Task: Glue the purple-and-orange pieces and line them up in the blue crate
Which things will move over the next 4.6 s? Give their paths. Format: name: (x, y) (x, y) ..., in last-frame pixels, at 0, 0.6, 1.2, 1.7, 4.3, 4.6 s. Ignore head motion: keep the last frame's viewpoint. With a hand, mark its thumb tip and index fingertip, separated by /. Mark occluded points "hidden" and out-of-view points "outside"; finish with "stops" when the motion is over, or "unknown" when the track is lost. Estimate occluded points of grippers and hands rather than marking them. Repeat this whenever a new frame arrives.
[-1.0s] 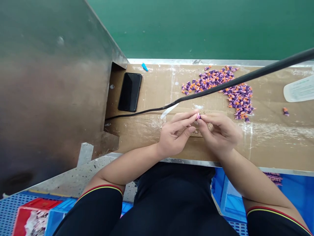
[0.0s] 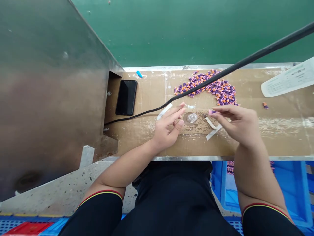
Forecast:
purple-and-orange piece with pink end: (211, 112) (230, 136) (258, 172) (244, 173) hidden hidden
purple-and-orange piece: hidden hidden hidden hidden (208, 107) (195, 117)
left hand: (182, 123)/(187, 108) (181, 121)/(186, 114) stops
right hand: (211, 114)/(209, 111) (229, 139)/(227, 132) (261, 166)/(260, 172) (243, 174)/(242, 173) (208, 107)/(206, 108) (198, 116)/(196, 118)

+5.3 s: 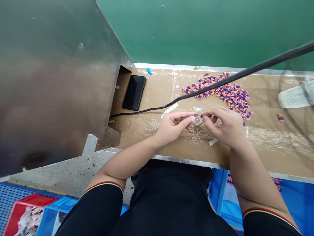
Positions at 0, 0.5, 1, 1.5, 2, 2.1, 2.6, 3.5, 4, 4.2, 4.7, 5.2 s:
purple-and-orange piece: (202, 117) (199, 116) (197, 116) (192, 117) (191, 117) (191, 117) (192, 119) (194, 117) (195, 116) (194, 119) (194, 121) (194, 121)
small pink piece: (192, 119) (187, 114) (187, 114) (189, 116) (189, 116) (189, 116) (190, 117) (193, 116) (193, 115) (192, 118) (192, 120) (192, 121)
left hand: (197, 119)/(195, 117) (194, 114)/(190, 117) (192, 115)/(192, 119) (190, 116)/(189, 116) (190, 118)/(190, 115) (190, 118)/(191, 116) (189, 123)/(194, 118) (189, 125)/(199, 116) (191, 127)/(198, 118) (192, 125)/(196, 114) (194, 125)/(197, 118) (194, 125)/(197, 119)
right hand: (203, 116)/(199, 118) (199, 114)/(197, 116) (197, 114)/(195, 114) (192, 119)/(190, 119) (191, 119)/(191, 120) (191, 119)/(191, 120) (192, 121)/(193, 123) (193, 121)/(193, 122) (194, 120)/(193, 120) (194, 122)/(192, 122) (194, 123)/(193, 124) (196, 124)/(194, 126)

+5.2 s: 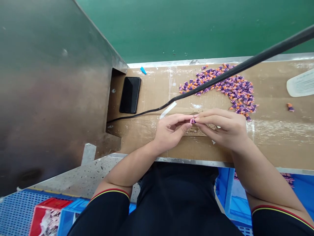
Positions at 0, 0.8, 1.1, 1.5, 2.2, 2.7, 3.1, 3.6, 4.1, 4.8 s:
purple-and-orange piece: (194, 121) (192, 118) (192, 117) (191, 116) (192, 118) (194, 117) (196, 117) (234, 101) (252, 139) (239, 140)
small pink piece: (192, 121) (187, 114) (186, 112) (188, 115) (189, 118) (192, 117) (193, 117) (230, 101) (249, 138) (236, 139)
left hand: (194, 126)/(196, 118) (188, 115)/(187, 114) (188, 113)/(188, 112) (189, 114)/(188, 115) (190, 119)/(191, 119) (192, 126)/(195, 118) (194, 130)/(197, 117) (188, 125)/(188, 106) (190, 131)/(195, 120) (189, 126)/(193, 119)
right hand: (196, 124)/(194, 126) (203, 117)/(196, 121) (200, 118)/(194, 120) (192, 118)/(191, 119) (191, 122)/(192, 123) (194, 123)/(193, 121) (196, 122)/(195, 121) (229, 106)/(228, 105) (250, 141)/(251, 140) (242, 142)/(233, 139)

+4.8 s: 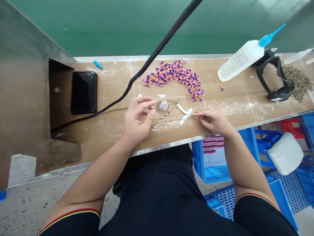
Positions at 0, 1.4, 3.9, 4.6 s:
purple-and-orange piece: (198, 118) (228, 147) hidden hidden
right hand: (200, 119)/(193, 118) (226, 145)/(227, 148) (208, 149)/(206, 155) unknown

